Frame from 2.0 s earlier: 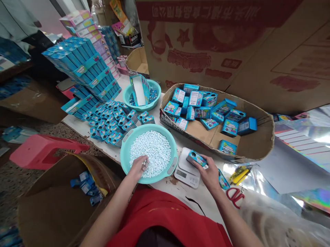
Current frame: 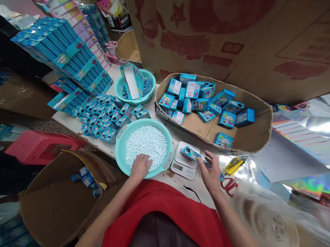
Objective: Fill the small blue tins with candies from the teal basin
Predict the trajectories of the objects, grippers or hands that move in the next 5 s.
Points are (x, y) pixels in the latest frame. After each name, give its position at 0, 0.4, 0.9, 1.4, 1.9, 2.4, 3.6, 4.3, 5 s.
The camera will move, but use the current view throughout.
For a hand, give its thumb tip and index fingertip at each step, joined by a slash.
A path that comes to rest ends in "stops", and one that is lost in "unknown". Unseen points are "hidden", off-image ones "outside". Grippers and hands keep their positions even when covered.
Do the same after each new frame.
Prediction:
teal basin of white candies: (144, 148) (144, 148) (145, 149) (150, 152) (150, 152) (150, 152) (150, 152) (148, 153) (148, 155)
left hand: (151, 160)/(150, 157) (151, 160)/(149, 160) (151, 161)/(150, 160) (147, 161)/(149, 160) (146, 152)/(146, 154) (155, 154)/(155, 154) (163, 146)/(165, 142) (126, 156)/(120, 151) (125, 153)/(117, 146)
right hand: (199, 158)/(205, 152) (204, 162)/(207, 157) (169, 155)/(171, 147) (178, 169)/(179, 168) (203, 162)/(205, 159) (191, 156)/(193, 153) (194, 158)/(197, 153) (170, 172)/(174, 174) (178, 178)/(183, 183)

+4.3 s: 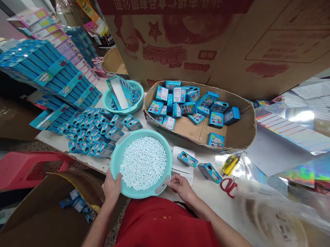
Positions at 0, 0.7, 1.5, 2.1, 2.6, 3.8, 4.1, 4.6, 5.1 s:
small blue candy tin: (187, 160) (187, 160) (156, 163) (157, 161) (186, 159) stops
left hand: (118, 171)/(111, 165) (117, 167)/(107, 160) (138, 146)/(148, 146) (143, 150)/(146, 150) (141, 157)/(142, 159) (160, 138)/(161, 149) (175, 132)/(174, 143) (181, 131)/(179, 140) (181, 132)/(180, 140)
right hand: (165, 182)/(170, 183) (174, 187)/(181, 191) (156, 165)/(155, 157) (155, 164)/(155, 156) (187, 163)/(193, 157) (204, 168)/(205, 164) (203, 166)/(203, 164) (208, 165)/(208, 163) (208, 163)/(209, 161)

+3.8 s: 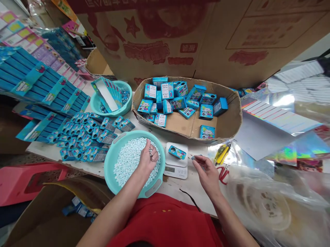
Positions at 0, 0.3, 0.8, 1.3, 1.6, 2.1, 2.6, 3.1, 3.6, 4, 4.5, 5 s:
small blue candy tin: (177, 152) (177, 152) (177, 152) (177, 152) (177, 152) (177, 152) (177, 152) (177, 152) (177, 152) (174, 148) (91, 167) hidden
small blue candy tin: (196, 159) (196, 159) (196, 159) (196, 159) (196, 159) (196, 159) (196, 159) (196, 159) (201, 162) (203, 167) (182, 153) (180, 152)
left hand: (150, 137)/(152, 149) (163, 130)/(164, 141) (169, 129)/(169, 137) (169, 130)/(169, 138) (170, 132)/(170, 139) (158, 134)/(156, 140) (148, 161)/(146, 164) (166, 151)/(171, 152) (169, 148)/(176, 145) (174, 151)/(171, 143) (95, 167)/(89, 166) (110, 160)/(106, 156)
right hand: (195, 161)/(196, 158) (194, 160)/(195, 158) (198, 158)/(199, 156) (198, 157)/(200, 155) (198, 157)/(199, 155) (201, 157)/(202, 155) (197, 157)/(199, 155) (201, 159)/(202, 156) (204, 160)/(205, 158) (199, 167)/(206, 164) (179, 154)/(183, 150) (198, 159)/(199, 156)

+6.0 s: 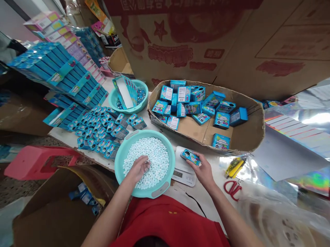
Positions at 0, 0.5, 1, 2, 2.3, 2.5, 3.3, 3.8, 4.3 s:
small blue candy tin: (191, 158) (172, 163) (161, 159) (189, 163) (190, 159) (189, 160) (193, 163) (114, 130) (122, 131)
small blue candy tin: (221, 142) (221, 142) (221, 142) (221, 142) (221, 142) (219, 143) (233, 156) (217, 172) (193, 168)
left hand: (149, 157)/(147, 160) (163, 158)/(167, 161) (150, 159)/(159, 151) (181, 164)/(184, 158) (183, 163)/(187, 154) (165, 152)/(165, 147) (190, 168)/(192, 159) (118, 132)/(113, 125) (126, 133)/(123, 129)
right hand: (188, 161)/(193, 154) (168, 164)/(169, 157) (159, 162)/(160, 155) (221, 152)/(222, 150) (214, 131)/(222, 130) (210, 126)/(219, 129) (252, 146)/(230, 136) (223, 162)/(215, 155) (185, 169)/(196, 150)

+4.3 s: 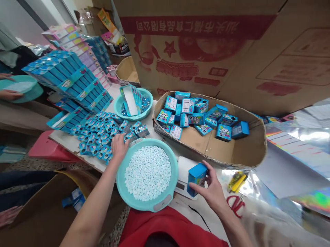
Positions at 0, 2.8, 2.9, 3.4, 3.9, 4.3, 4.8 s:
small blue candy tin: (197, 179) (164, 171) (161, 171) (153, 173) stops
right hand: (191, 181)/(201, 161) (155, 177)/(160, 167) (153, 178)/(157, 168) (146, 178)/(148, 170) stops

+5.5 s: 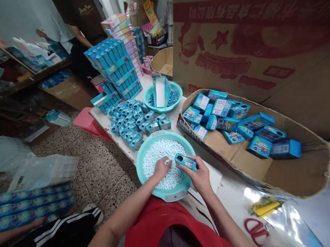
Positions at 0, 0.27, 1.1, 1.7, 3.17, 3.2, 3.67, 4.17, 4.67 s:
small blue candy tin: (186, 162) (179, 165) (175, 163) (175, 165) (213, 174) stops
small blue candy tin: (259, 147) (259, 147) (259, 147) (259, 147) (259, 147) (259, 147) (263, 142) (271, 143) (178, 163)
left hand: (174, 160)/(170, 162) (167, 149)/(165, 153) (165, 141)/(167, 150) (170, 142)/(170, 150) (188, 164)/(188, 163) (187, 166)/(187, 166) (170, 162)/(168, 162) (165, 149)/(166, 152) (165, 141)/(164, 146)
right hand: (181, 164)/(185, 158) (177, 166)/(180, 161) (172, 167)/(173, 160) (173, 166)/(174, 159) (253, 154)/(257, 149) (255, 149)/(261, 145) (248, 144)/(266, 143) (269, 147)/(284, 147) (175, 166)/(176, 160)

